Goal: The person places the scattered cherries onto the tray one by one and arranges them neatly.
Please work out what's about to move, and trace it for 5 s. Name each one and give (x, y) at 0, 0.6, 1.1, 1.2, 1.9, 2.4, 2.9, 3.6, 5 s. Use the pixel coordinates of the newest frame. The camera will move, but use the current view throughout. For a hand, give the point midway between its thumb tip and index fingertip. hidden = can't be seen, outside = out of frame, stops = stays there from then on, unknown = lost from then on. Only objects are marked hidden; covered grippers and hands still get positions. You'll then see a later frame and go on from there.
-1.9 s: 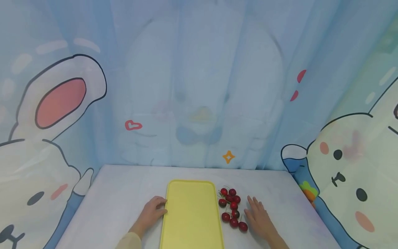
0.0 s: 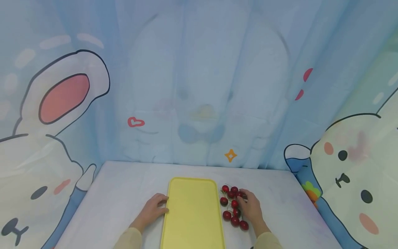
red cherry: (241, 194) (232, 189) (211, 186) (206, 186) (190, 189) (185, 189) (182, 188) (180, 187) (179, 187)
right hand: (249, 191) (241, 185) (222, 182) (217, 182) (201, 185) (196, 184) (193, 184) (192, 183) (197, 180)

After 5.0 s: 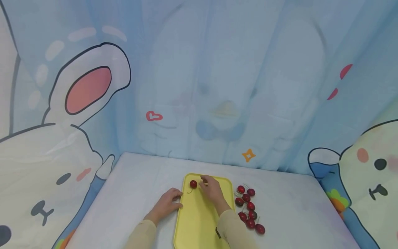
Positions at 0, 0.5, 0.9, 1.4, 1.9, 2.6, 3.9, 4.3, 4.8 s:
red cherry: (260, 229) (260, 229) (260, 229) (260, 229) (260, 228) (259, 210) (215, 188) (210, 187) (208, 186)
right hand: (211, 178) (227, 184) (245, 196) (268, 216) (268, 225) (267, 206) (224, 184) (220, 183) (218, 183)

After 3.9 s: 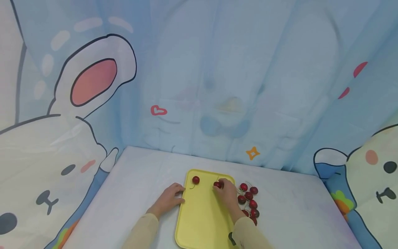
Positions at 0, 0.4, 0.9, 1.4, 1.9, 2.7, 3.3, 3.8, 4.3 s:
red cherry: (218, 185) (213, 184) (211, 183) stops
right hand: (227, 182) (223, 181) (221, 180) (221, 181) (229, 180) (253, 195) (265, 214) (261, 220) (262, 218)

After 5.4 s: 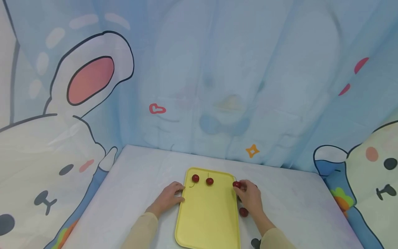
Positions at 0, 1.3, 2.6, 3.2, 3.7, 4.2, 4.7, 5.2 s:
red cherry: (237, 185) (224, 183) stops
dark red cherry: (255, 211) (255, 211) (255, 211) (255, 211) (254, 210) (255, 210) (254, 208) (240, 199)
right hand: (247, 183) (234, 180) (253, 192) (267, 208) (265, 208) (264, 208) (265, 207) (250, 197)

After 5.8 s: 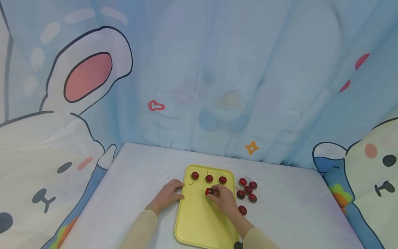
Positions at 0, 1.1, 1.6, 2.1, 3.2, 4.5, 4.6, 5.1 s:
dark red cherry: (209, 192) (194, 191) stops
red cherry: (243, 210) (243, 210) (243, 210) hidden (242, 209) (229, 196) (226, 195) (215, 193)
right hand: (220, 190) (205, 190) (208, 189) (231, 188) (253, 206) (239, 193) (236, 192) (225, 190)

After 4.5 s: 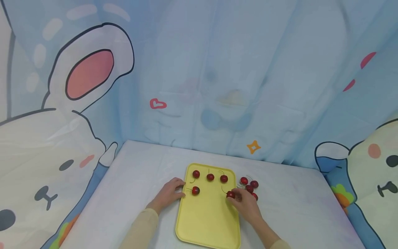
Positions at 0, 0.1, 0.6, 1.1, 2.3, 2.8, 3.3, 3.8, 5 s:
red cherry: (230, 195) (228, 194) (217, 192) (211, 191) stops
red cherry: (254, 196) (254, 196) (254, 196) (254, 196) (254, 196) (254, 196) (254, 196) (254, 197) (241, 189)
right hand: (240, 192) (237, 191) (227, 189) (221, 188) (224, 188) (247, 188) (265, 192) (265, 194) (250, 187)

